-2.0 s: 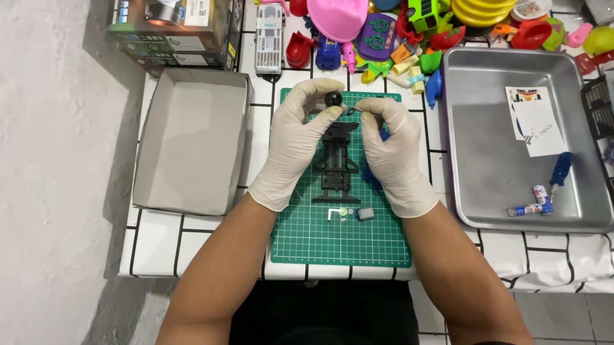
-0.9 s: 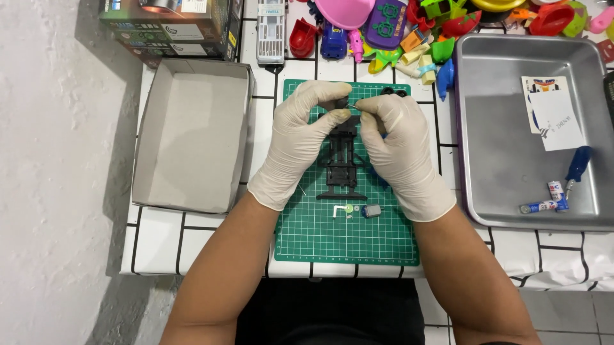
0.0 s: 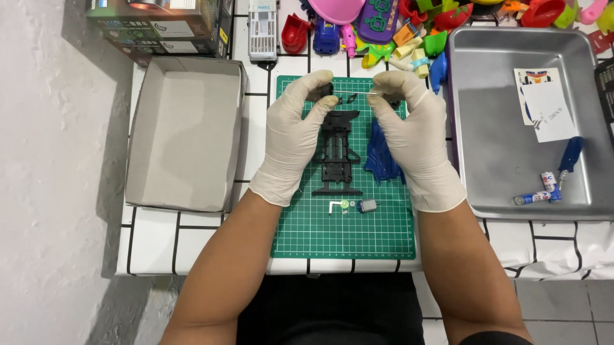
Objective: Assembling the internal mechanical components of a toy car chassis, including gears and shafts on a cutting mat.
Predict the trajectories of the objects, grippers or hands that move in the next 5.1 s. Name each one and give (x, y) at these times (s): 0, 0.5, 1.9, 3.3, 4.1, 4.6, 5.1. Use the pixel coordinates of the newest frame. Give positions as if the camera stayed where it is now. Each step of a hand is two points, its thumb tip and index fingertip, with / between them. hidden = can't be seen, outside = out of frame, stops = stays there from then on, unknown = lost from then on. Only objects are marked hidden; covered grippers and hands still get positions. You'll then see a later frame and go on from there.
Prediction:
black toy wheel: (326, 91) (354, 93) (380, 103) stops
black toy wheel: (381, 87) (381, 87) (381, 87) (381, 87) (380, 87) (350, 69) (323, 95)
thin metal axle: (353, 93) (371, 89) (386, 97) stops
thin metal axle: (299, 187) (299, 187) (299, 187) hidden hidden (411, 70) (347, 97)
left hand: (336, 96)/(328, 73) (356, 110)/(337, 73) (299, 82)/(299, 69) (320, 80)/(328, 70) (374, 94)/(384, 87) (350, 80)/(357, 53) (330, 103)/(329, 82)
right hand: (370, 95)/(375, 79) (378, 81)/(382, 77) (395, 87)/(392, 70) (423, 70)/(426, 70) (436, 74)/(438, 62) (422, 83)/(414, 75) (361, 111)/(349, 106)

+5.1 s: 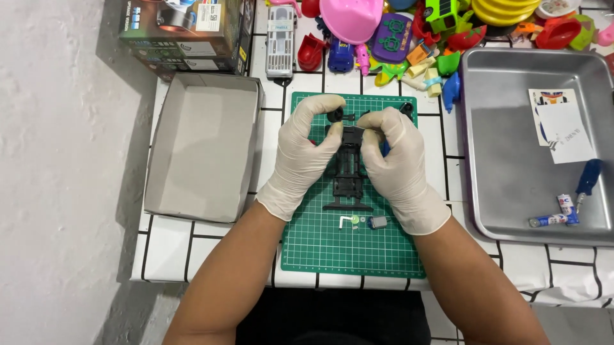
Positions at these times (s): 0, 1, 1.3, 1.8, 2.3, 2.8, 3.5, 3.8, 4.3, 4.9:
black toy wheel: (335, 114) (338, 117) (337, 117) (339, 118) (346, 122) (352, 125) (368, 107) (398, 79) (387, 104) (387, 106)
thin metal axle: (358, 117) (353, 121) (351, 120) (353, 120) (357, 124) (361, 126) (385, 104) (408, 72) (392, 93) (394, 96)
left hand: (341, 121)/(341, 102) (341, 121)/(344, 101) (341, 121)/(344, 100) (344, 122)/(348, 101) (353, 126)/(354, 103) (359, 130)/(362, 110) (361, 127)/(349, 89) (336, 112)/(327, 82) (324, 108)/(301, 74) (321, 108)/(299, 73)
right hand: (372, 129)/(359, 125) (372, 125)/(360, 118) (371, 123)/(359, 116) (374, 125)/(362, 119) (373, 121)/(364, 119) (373, 124)/(365, 122) (408, 94)/(412, 88) (426, 58)/(425, 49) (403, 83)/(395, 75) (402, 89)/(394, 81)

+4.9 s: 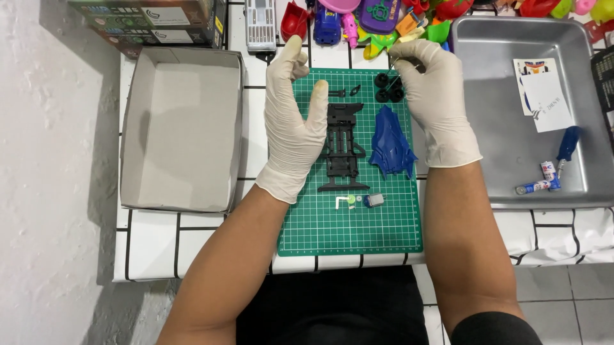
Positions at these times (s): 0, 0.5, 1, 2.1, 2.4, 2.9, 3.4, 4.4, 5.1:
left hand: (320, 82)/(294, 42) (317, 81)/(308, 50) (306, 78)/(312, 91) (315, 81)/(320, 75) (318, 76)/(324, 78) (313, 73)/(317, 75) (287, 72)/(312, 71) (296, 113)/(325, 107) (360, 104)/(364, 108)
right hand: (397, 62)/(388, 53) (447, 44)/(436, 29) (476, 44)/(465, 63) (430, 53)/(427, 84) (411, 58)/(412, 82) (415, 57)/(415, 82) (407, 65)/(408, 87) (410, 68)/(415, 94) (381, 203)/(377, 197)

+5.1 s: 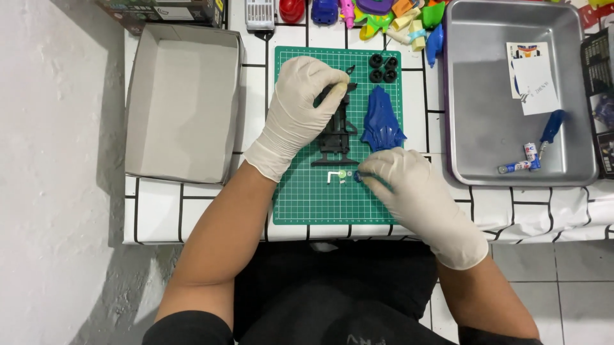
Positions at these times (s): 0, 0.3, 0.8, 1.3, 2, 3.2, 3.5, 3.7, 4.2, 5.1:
small silver and blue motor: (362, 176) (364, 179) (357, 193) (382, 170) (383, 172) (363, 174) (363, 173) (362, 174) (360, 175) (357, 178)
left hand: (344, 82)/(349, 86) (348, 92)/(351, 94) (349, 93)/(352, 94) (364, 110)/(365, 111) (380, 188)/(380, 172) (359, 181)/(358, 172) (364, 183)/(358, 171) stops
right hand: (364, 177)/(361, 171) (365, 181)/(365, 175) (359, 196)/(357, 190) (377, 183)/(384, 154) (373, 187)/(383, 164) (360, 180)/(364, 167) (364, 180)/(365, 167) (378, 163)/(376, 182) (362, 170)/(374, 196) (360, 176)/(375, 198)

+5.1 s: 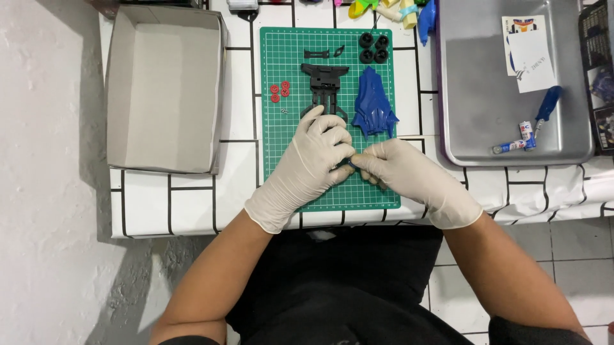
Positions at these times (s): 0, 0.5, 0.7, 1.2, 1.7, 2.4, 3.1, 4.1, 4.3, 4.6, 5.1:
small silver and blue motor: (349, 162) (349, 162) (350, 163) (351, 111) (327, 51) (320, 47) (360, 42) (335, 73) (335, 74) (341, 70) (346, 64)
tiny white pinion gear: hidden hidden hidden (361, 127) (337, 60) (333, 54) hidden (347, 76) (347, 78) (354, 73) (358, 66)
left hand: (358, 165)/(348, 156) (360, 165)/(348, 155) (358, 164)/(348, 157) (359, 118)/(357, 110) (324, 52)/(332, 50) (322, 47)/(322, 52) (341, 79)/(331, 51) (318, 86)/(307, 54) (318, 86)/(309, 55) (317, 87)/(309, 54) (319, 68)/(314, 41)
right hand: (352, 160)/(367, 182) (352, 159)/(366, 182) (354, 158)/(364, 179) (384, 128)/(376, 127) (325, 74)/(344, 36) (332, 69)/(341, 48) (355, 52)/(364, 32) (336, 83)/(334, 66) (336, 84)/(333, 69) (345, 81)/(341, 65) (347, 75)/(345, 50)

